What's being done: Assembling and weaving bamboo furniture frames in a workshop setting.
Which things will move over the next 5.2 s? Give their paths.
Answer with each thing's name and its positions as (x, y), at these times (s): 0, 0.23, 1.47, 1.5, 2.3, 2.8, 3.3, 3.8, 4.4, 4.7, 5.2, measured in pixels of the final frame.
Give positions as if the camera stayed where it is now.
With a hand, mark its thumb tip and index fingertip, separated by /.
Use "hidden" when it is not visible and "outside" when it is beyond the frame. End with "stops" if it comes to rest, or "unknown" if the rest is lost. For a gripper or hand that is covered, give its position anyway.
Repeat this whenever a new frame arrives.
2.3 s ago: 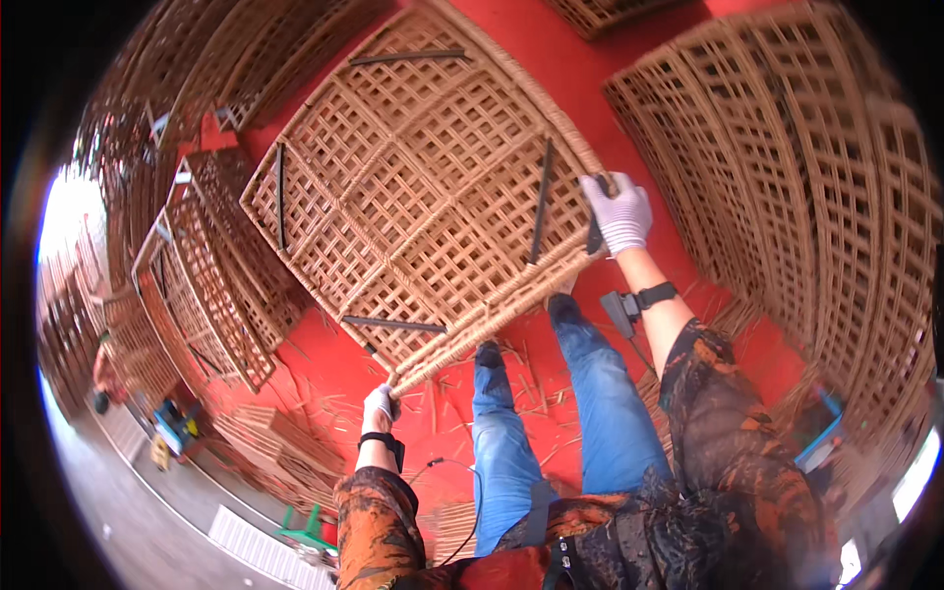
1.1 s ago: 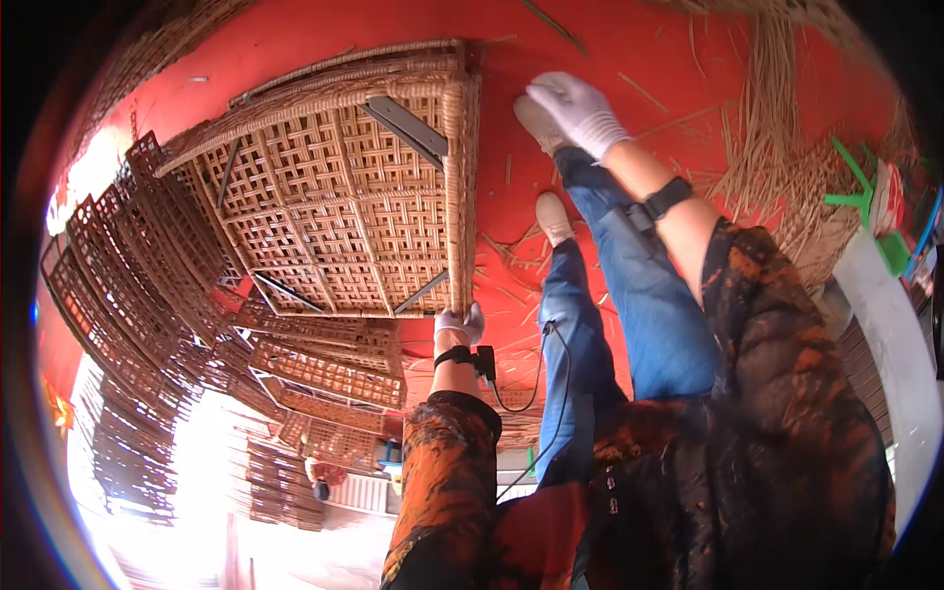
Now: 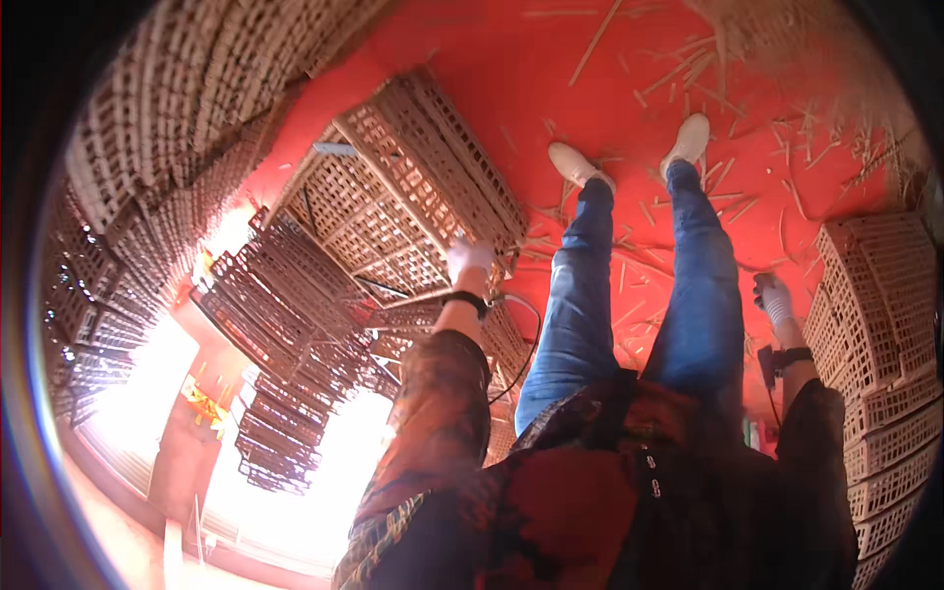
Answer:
woven lattice tray with black corner braces: (381, 214) (270, 131) stops
woven lattice frame with side panels and black braces: (870, 280) (870, 280) (870, 280) (870, 280) (889, 249) (887, 247) (896, 248) (893, 244) (906, 240) (912, 253) hidden
left hand: (475, 244)/(463, 246) (556, 242)/(559, 236) unknown
right hand: (758, 276)/(753, 278) (760, 306)/(760, 298) (912, 354)/(907, 356) (913, 355)/(907, 358) (912, 339)/(897, 341) (912, 334)/(903, 331) (919, 325)/(915, 320) (918, 326)/(916, 319) unknown

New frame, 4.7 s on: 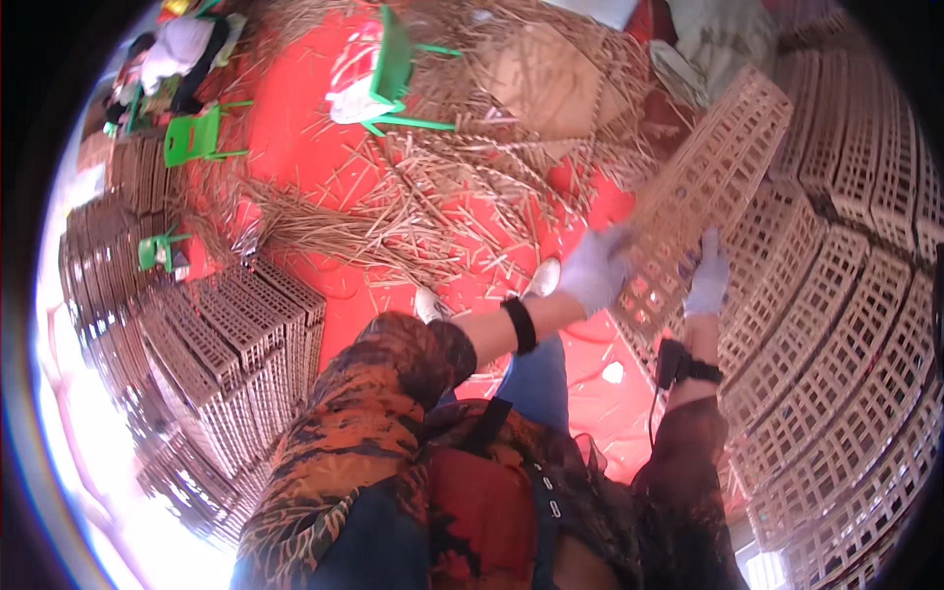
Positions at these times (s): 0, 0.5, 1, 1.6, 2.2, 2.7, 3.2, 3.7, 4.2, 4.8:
woven lattice frame with side panels and black braces: (693, 206) (484, 194) (149, 227) (117, 95) (145, 91) (171, 65) (207, 29) (228, 30) (248, 61) (240, 62)
left hand: (627, 259)/(628, 245) (498, 413)/(521, 385) (180, 440)/(181, 430) (74, 227)/(69, 217) (116, 121)/(122, 108) (146, 81)/(151, 77) (207, 53)/(196, 61) (212, 55)/(209, 57) (203, 57)/(199, 61) (202, 65)/(203, 68)
right hand: (712, 224)/(700, 234) (626, 258)/(629, 266) (107, 268)/(127, 253) unknown

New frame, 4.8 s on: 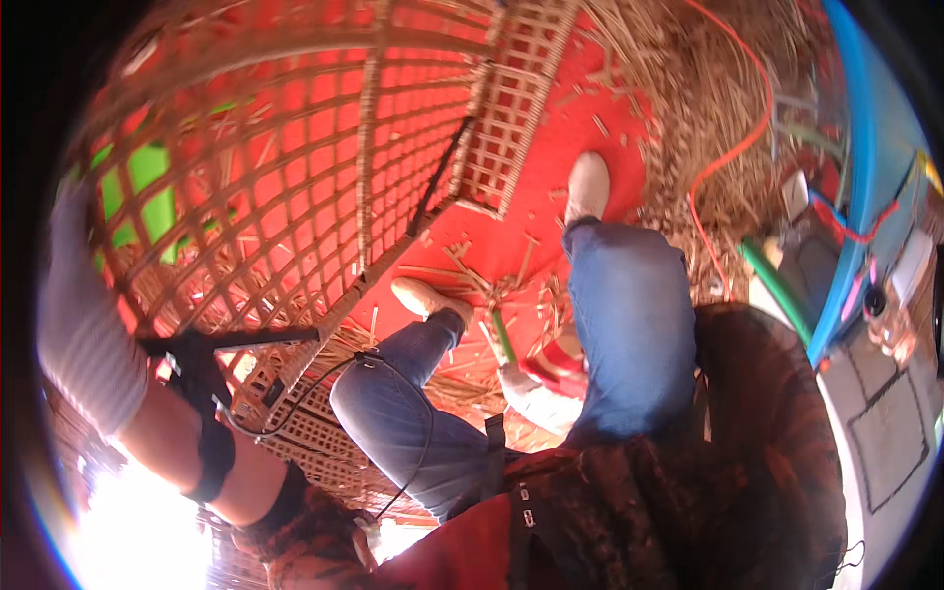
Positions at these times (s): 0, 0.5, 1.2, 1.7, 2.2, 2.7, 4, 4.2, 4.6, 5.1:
woven lattice frame with side panels and black braces: (310, 170) (298, 345) (294, 422) (298, 426) (301, 431) (297, 446) (339, 472) (346, 471) (336, 455) (324, 405)
left hand: (76, 196)/(86, 180) (133, 381)/(81, 376) (214, 459)/(190, 450) (244, 445)/(206, 450) (247, 449)/(212, 453) (243, 456)/(205, 467) (289, 476)/(254, 494) (297, 475)/(264, 493) (299, 471)/(269, 488) (259, 462)/(236, 471)
right hand: (628, 262)/(629, 255) (654, 172)/(651, 166) (716, 220)/(715, 200) unknown

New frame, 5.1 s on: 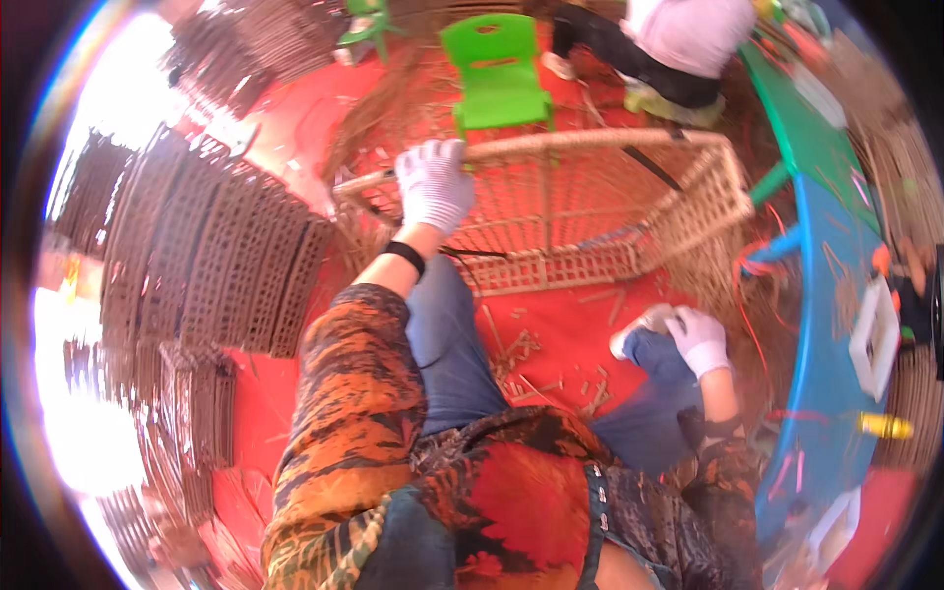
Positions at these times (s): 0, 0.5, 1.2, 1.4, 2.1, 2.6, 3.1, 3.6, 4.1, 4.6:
woven lattice frame with side panels and black braces: (549, 214) (554, 219) (559, 229) (550, 227) (549, 225) (553, 224) (563, 230) (569, 242) (566, 241) (553, 210)
pink-handled cutting pliers: (791, 469) (791, 469) (791, 469) (791, 469) (791, 469) (791, 469) (791, 469) (791, 469) (793, 460) (824, 408)
left hand: (458, 172)/(456, 150) (460, 184)/(457, 159) (468, 211)/(464, 183) (468, 205)/(462, 176) (442, 181)/(453, 149) (437, 157)/(445, 132) (449, 156)/(453, 122) (484, 136)/(484, 114) (493, 157)/(493, 134) (509, 134)/(507, 107)
right hand: (670, 318)/(679, 315) (798, 454)/(851, 316) unknown

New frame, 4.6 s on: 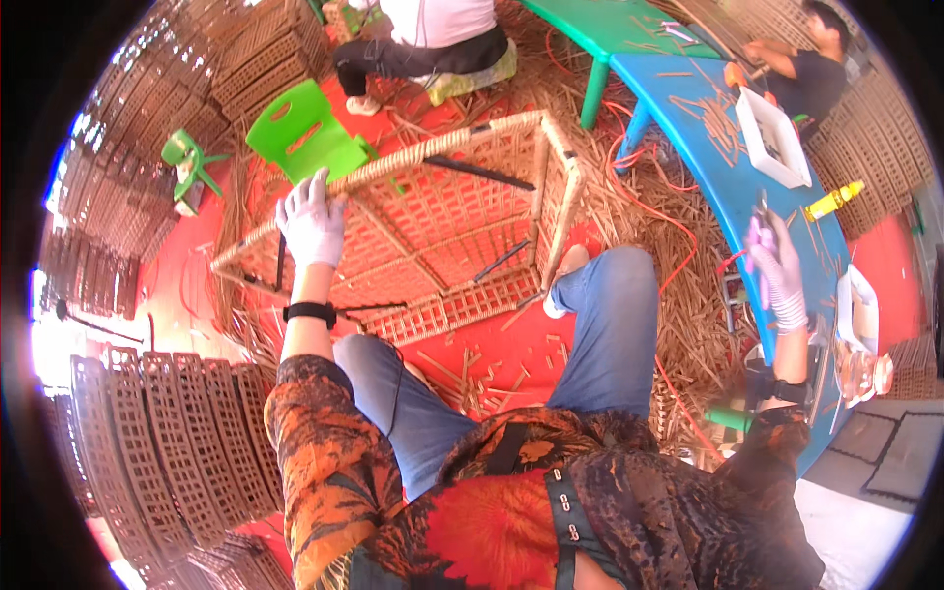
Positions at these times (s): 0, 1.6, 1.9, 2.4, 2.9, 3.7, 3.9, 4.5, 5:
woven lattice frame with side panels and black braces: (413, 236) (377, 257) (376, 255) (376, 257) (373, 255) (374, 259) (374, 260) (385, 254) (397, 247)
pink-handled cutting pliers: (761, 236) (393, 185) (393, 181) (391, 180) (400, 182) (382, 189) (366, 219) (449, 103) (439, 111)
left hand: (339, 196)/(325, 174) (320, 198)/(310, 192) (320, 197)/(310, 192) (319, 198)/(307, 191) (319, 196)/(308, 192) (318, 195)/(308, 192) (318, 197)/(308, 192) (345, 203)/(328, 178) (353, 196)/(345, 176)
right hand: (749, 250)/(754, 215) (403, 202)/(393, 174) (399, 199)/(394, 175) (396, 202)/(397, 188) (406, 200)/(400, 178) (378, 204)/(373, 186) (373, 225)/(363, 207) (436, 131)/(453, 95) (431, 133)/(450, 103)

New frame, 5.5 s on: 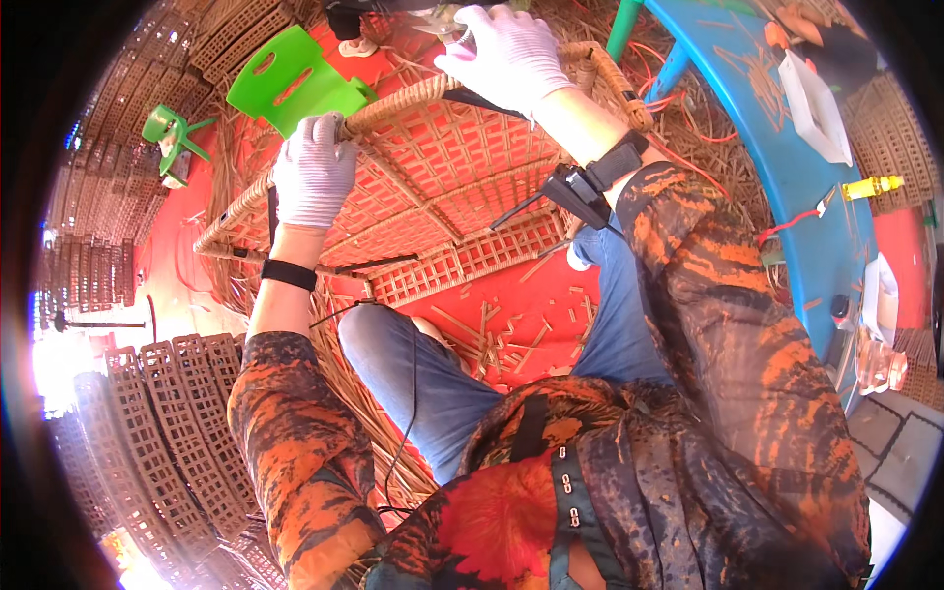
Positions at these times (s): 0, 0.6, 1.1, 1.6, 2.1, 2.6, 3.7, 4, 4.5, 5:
woven lattice frame with side panels and black braces: (420, 184) (429, 191) (423, 195) (412, 207) (417, 208) (421, 199) (411, 193) (402, 196) (405, 199) (407, 204)
pink-handled cutting pliers: (451, 34) (448, 40) (447, 45) (360, 137) (351, 124) hidden (421, 41) (411, 36) (426, 32) (426, 45)
left hand: (345, 142)/(337, 120) (340, 141)/(343, 107) (324, 148)/(326, 115) (322, 133)/(327, 101) (322, 124)/(329, 93) (327, 126)/(329, 98) (379, 155)/(355, 155) (378, 134)/(378, 136) (380, 153)/(379, 152) (382, 153)/(383, 152)
right hand: (448, 57)/(472, 23) (447, 50)/(472, 22) (442, 75)/(452, 44) (386, 156)/(389, 128) (378, 142)/(383, 124) (372, 163)/(376, 148) (407, 50)/(437, 52) (409, 38)/(439, 28) (411, 43)/(448, 32) (410, 68)/(437, 49)

